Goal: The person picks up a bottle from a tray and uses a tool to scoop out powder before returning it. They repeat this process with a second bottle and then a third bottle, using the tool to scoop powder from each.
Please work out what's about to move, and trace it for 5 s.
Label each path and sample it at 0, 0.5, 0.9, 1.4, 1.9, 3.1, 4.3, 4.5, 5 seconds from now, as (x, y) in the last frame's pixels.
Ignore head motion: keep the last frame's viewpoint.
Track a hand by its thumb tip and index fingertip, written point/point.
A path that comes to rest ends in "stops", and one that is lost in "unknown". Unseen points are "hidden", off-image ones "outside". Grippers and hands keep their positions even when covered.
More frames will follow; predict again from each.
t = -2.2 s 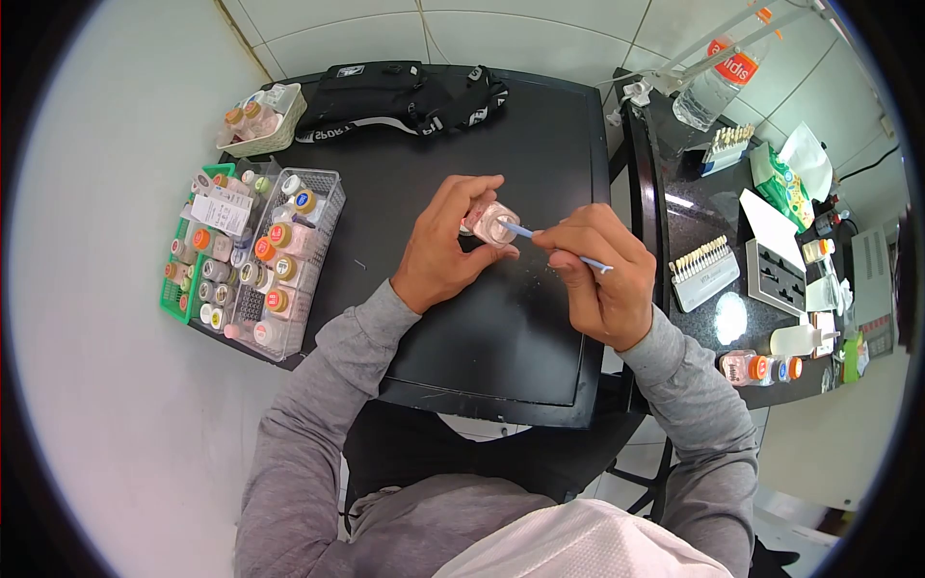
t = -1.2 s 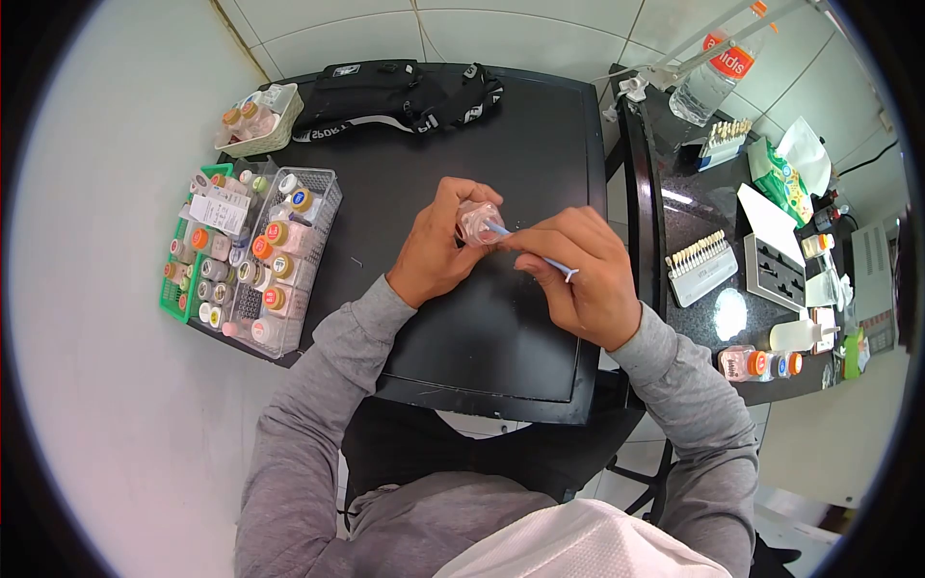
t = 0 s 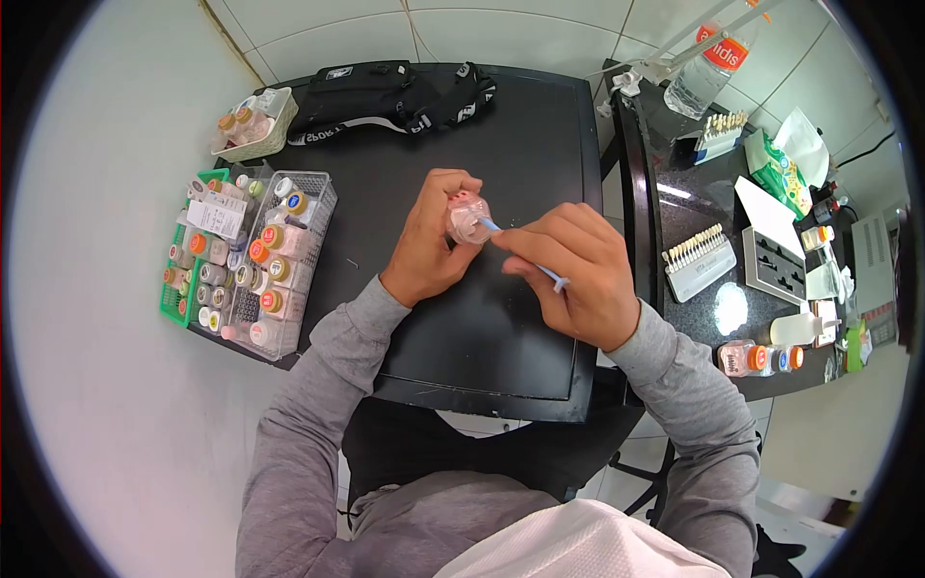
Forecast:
light blue scoop tool: (522, 251) (526, 245) (534, 240) (534, 245) (528, 248) (534, 244) (538, 240) (531, 248) (527, 243)
right hand: (508, 269)/(504, 241) (512, 260)/(507, 236) (515, 253)/(513, 234) (519, 252)/(518, 236) (513, 258)/(511, 239) (517, 256)/(516, 236) (523, 248)/(519, 232) (517, 256)/(512, 238) (517, 254)/(513, 231)

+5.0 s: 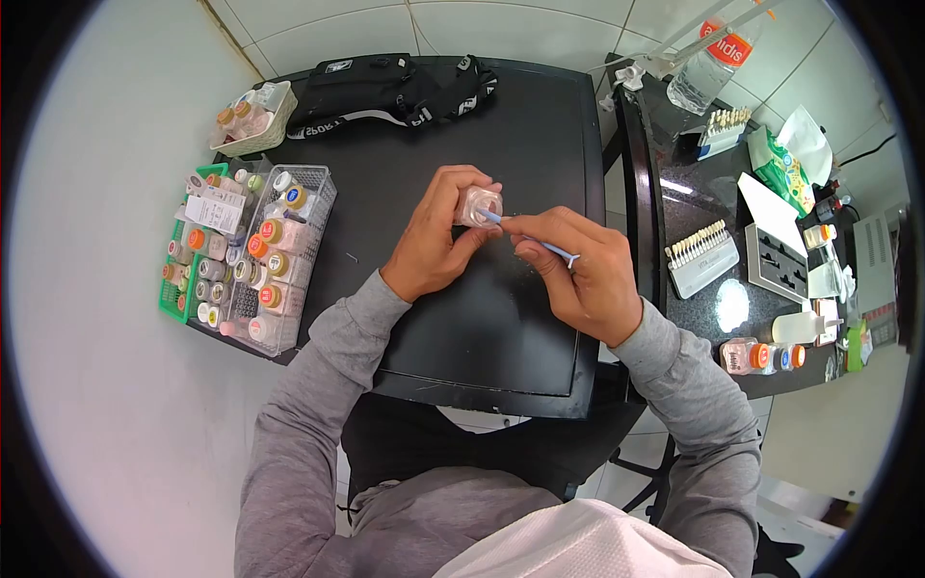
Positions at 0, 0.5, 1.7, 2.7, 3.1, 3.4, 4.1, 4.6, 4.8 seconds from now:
left hand: (494, 232)/(488, 180) (491, 229)/(468, 190) (486, 229)/(482, 178) (481, 224)/(488, 178) (499, 233)/(469, 191) (497, 241)/(482, 186) (494, 236)/(477, 196) (483, 232)/(490, 181) (485, 230)/(493, 181)
right hand: (519, 248)/(515, 225) (510, 265)/(504, 238) (513, 261)/(510, 239) (516, 251)/(512, 229) (517, 266)/(519, 242) (512, 256)/(512, 236) (510, 257)/(509, 234) (514, 260)/(512, 238) (521, 257)/(518, 234)

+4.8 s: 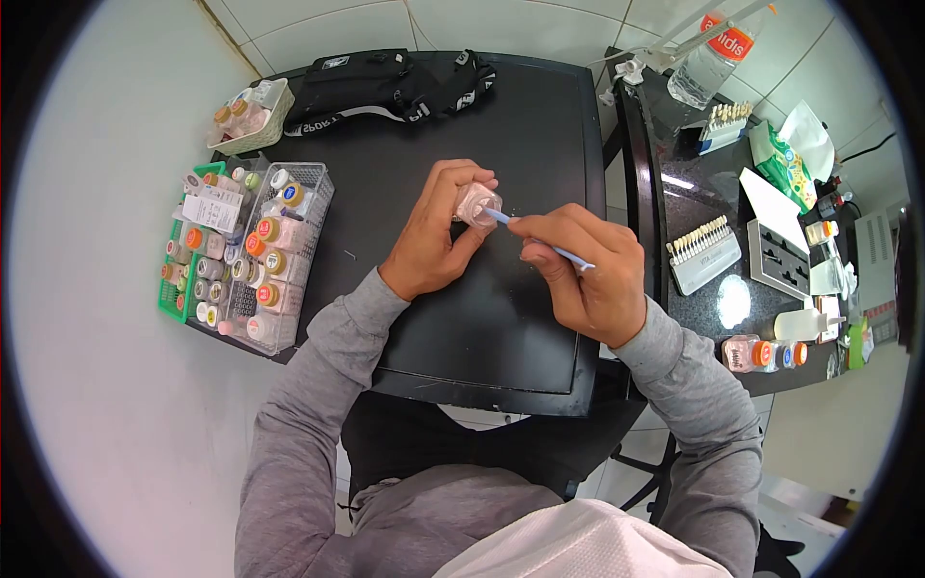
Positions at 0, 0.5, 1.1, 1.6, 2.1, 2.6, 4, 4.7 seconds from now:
light blue scoop tool: (538, 238) (524, 243) (515, 252) (530, 241) (521, 242) (531, 241) (536, 233) (523, 246)
left hand: (484, 226)/(491, 176) (476, 220)/(484, 177) (493, 229)/(469, 186) (480, 220)/(474, 176) (490, 223)/(465, 185) (492, 230)/(477, 182) (482, 221)/(491, 171) (491, 231)/(475, 182)
right hand: (519, 253)/(517, 230) (511, 257)/(505, 230) (508, 268)/(500, 244) (510, 252)/(506, 222) (510, 260)/(505, 234) (515, 254)/(513, 233) (520, 242)/(515, 217) (508, 259)/(505, 233)

